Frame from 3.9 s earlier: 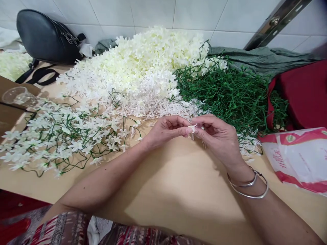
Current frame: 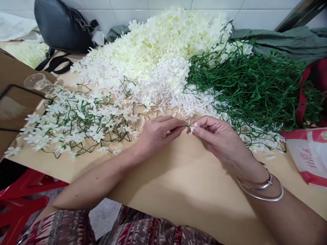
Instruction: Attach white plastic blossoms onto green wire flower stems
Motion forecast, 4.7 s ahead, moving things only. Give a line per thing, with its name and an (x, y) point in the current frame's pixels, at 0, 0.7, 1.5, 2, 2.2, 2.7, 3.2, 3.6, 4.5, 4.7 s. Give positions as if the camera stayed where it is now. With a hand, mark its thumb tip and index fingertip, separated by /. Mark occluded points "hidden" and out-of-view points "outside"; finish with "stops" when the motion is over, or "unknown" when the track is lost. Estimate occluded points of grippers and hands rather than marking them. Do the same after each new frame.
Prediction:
green forked wire stem: (187, 126) (187, 134) (187, 128) (188, 129) (188, 129) (187, 131) hidden hidden (172, 135) (185, 142)
left hand: (184, 128)/(186, 127) (187, 133)/(185, 134) (186, 128)/(185, 130) (187, 130)/(187, 130) (188, 130)/(187, 130) (187, 132)/(186, 132) (187, 132)/(185, 133) (186, 130)/(184, 134) (196, 163)/(199, 163) (194, 162)/(203, 164)
right hand: (191, 129)/(194, 129) (189, 132)/(191, 135) (190, 127)/(192, 129) (190, 127)/(193, 130) (188, 128)/(192, 130) (186, 129)/(190, 133) (185, 128)/(189, 132) (183, 128)/(190, 132) (196, 122)/(187, 114) (194, 123)/(183, 117)

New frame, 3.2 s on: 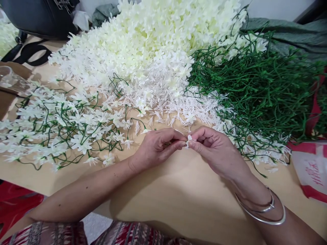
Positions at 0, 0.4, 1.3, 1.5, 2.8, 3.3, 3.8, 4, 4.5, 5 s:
green forked wire stem: hidden hidden (169, 145) (184, 154) stops
white plastic blossom: (189, 141) (187, 140) hidden hidden (182, 179) stops
white plastic blossom: hidden hidden hidden hidden (175, 124) (178, 124) (184, 130) (187, 131) (190, 132) (181, 126)
white plastic stamen: hidden hidden hidden hidden (190, 128) (186, 126) (189, 134) (191, 134) (194, 134) (193, 129)
left hand: (187, 145)/(184, 145) (187, 143)/(184, 146) (196, 178)/(199, 176) (194, 179)/(204, 180) (179, 126)/(174, 123) (179, 125)/(172, 126) (186, 132)/(180, 130) (188, 134)/(183, 133) (189, 138)/(185, 136) (182, 130)/(177, 125)
right hand: (185, 142)/(189, 144) (184, 143)/(190, 144) (198, 132)/(188, 123) (195, 131)/(183, 124) (191, 134)/(191, 137) (185, 135)/(182, 137) (187, 137)/(191, 144) (187, 137)/(191, 142) (189, 136)/(194, 143) (194, 132)/(198, 139)

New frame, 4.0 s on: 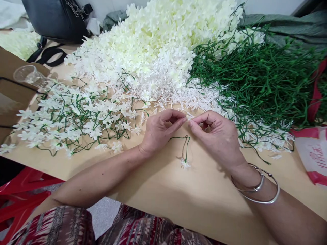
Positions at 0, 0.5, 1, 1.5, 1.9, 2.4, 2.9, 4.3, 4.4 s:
white plastic blossom: (189, 117) (191, 117) (183, 113) (181, 112) (184, 113) (191, 119) (193, 118) (196, 124) (196, 124)
white plastic stamen: (192, 120) (195, 119) (195, 115) (193, 116) (191, 120) (194, 121) (196, 118) (200, 124) (201, 123)
left hand: (189, 119)/(185, 119) (190, 122)/(187, 122) (184, 115)/(179, 112) (186, 115)/(179, 115) (186, 114)/(183, 114) (189, 122)/(191, 118) (191, 123)/(193, 119) (196, 132)/(191, 129) (196, 131)/(190, 127)
right hand: (189, 122)/(193, 128) (191, 121)/(195, 127) (196, 118)/(199, 124) (194, 120)/(199, 126) (190, 123)/(195, 129) (189, 124)/(194, 129) (192, 121)/(195, 125) (193, 126)/(198, 129) (193, 126)/(198, 126)

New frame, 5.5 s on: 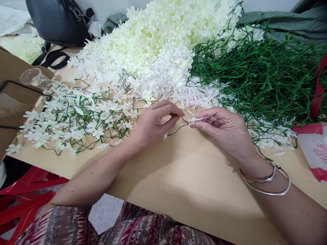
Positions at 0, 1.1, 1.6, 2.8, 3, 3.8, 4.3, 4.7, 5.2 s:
green forked wire stem: (184, 125) (186, 139) (186, 138) (188, 141) (187, 143) stops
white plastic blossom: (165, 136) (203, 159) (200, 146) (207, 142) (207, 143) (209, 145) (203, 150) (204, 152) (201, 150)
white plastic blossom: (194, 120) (200, 126) (195, 130) (197, 129) (195, 130) (198, 128) (198, 127) (195, 127) (195, 127)
left hand: (178, 116)/(183, 118) (192, 128)/(187, 127) (190, 132)/(189, 131) (196, 133)/(191, 134) (195, 133)/(189, 134) (200, 133)/(190, 132) (200, 131)/(191, 133) (195, 130)/(190, 132) (192, 131)/(190, 133)
right hand: (191, 123)/(195, 119) (197, 125)/(197, 126) (192, 130)/(196, 131) (193, 130)/(199, 127) (190, 132)/(196, 129) (194, 129)/(199, 130) (193, 129)/(199, 130) (189, 128)/(197, 131) (189, 127)/(197, 131)

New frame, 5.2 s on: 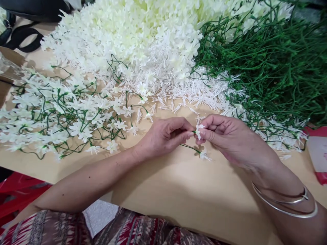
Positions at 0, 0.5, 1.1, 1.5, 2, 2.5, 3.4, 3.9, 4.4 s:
white plastic blossom: (204, 156) (203, 159) (200, 158) (203, 157) (196, 158) (205, 157) (198, 159) hidden hidden
white plastic blossom: (199, 131) (197, 133) (200, 129) (201, 131) (198, 138) (200, 128) (197, 135) hidden hidden
left hand: (195, 135)/(192, 135) (195, 136)/(191, 138) (205, 134)/(194, 134) (199, 134)/(193, 135) (195, 139)/(193, 141) (200, 131)/(192, 134) (196, 137)/(191, 139) (130, 101)/(129, 99) (128, 82)/(123, 67)
right hand: (193, 132)/(201, 135) (190, 134)/(200, 137) (202, 130)/(202, 129) (194, 134)/(201, 135) (192, 140)/(200, 141) (203, 124)/(201, 131) (192, 141)/(199, 136) (213, 119)/(212, 119) (192, 126)/(187, 125)

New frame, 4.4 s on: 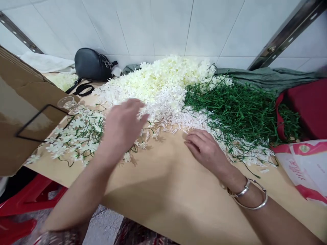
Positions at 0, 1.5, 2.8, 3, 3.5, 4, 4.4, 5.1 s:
white plastic blossom: hidden (182, 144) (181, 139) (181, 138) (177, 135) (178, 135) (179, 134) (188, 140)
white plastic stamen: hidden hidden (196, 135) (191, 141) (191, 140) (190, 141) (189, 141) (193, 141)
left hand: (147, 114)/(145, 107) (184, 144)/(184, 141) (184, 141)/(180, 139) (184, 139)/(177, 140) (183, 137)/(174, 137) (180, 136)/(175, 135) (178, 134)/(177, 134) (191, 142)/(186, 143)
right hand: (188, 143)/(184, 142) (201, 132)/(198, 133) (195, 136)/(195, 133) (191, 140)/(192, 139) (188, 141)/(191, 139) stops

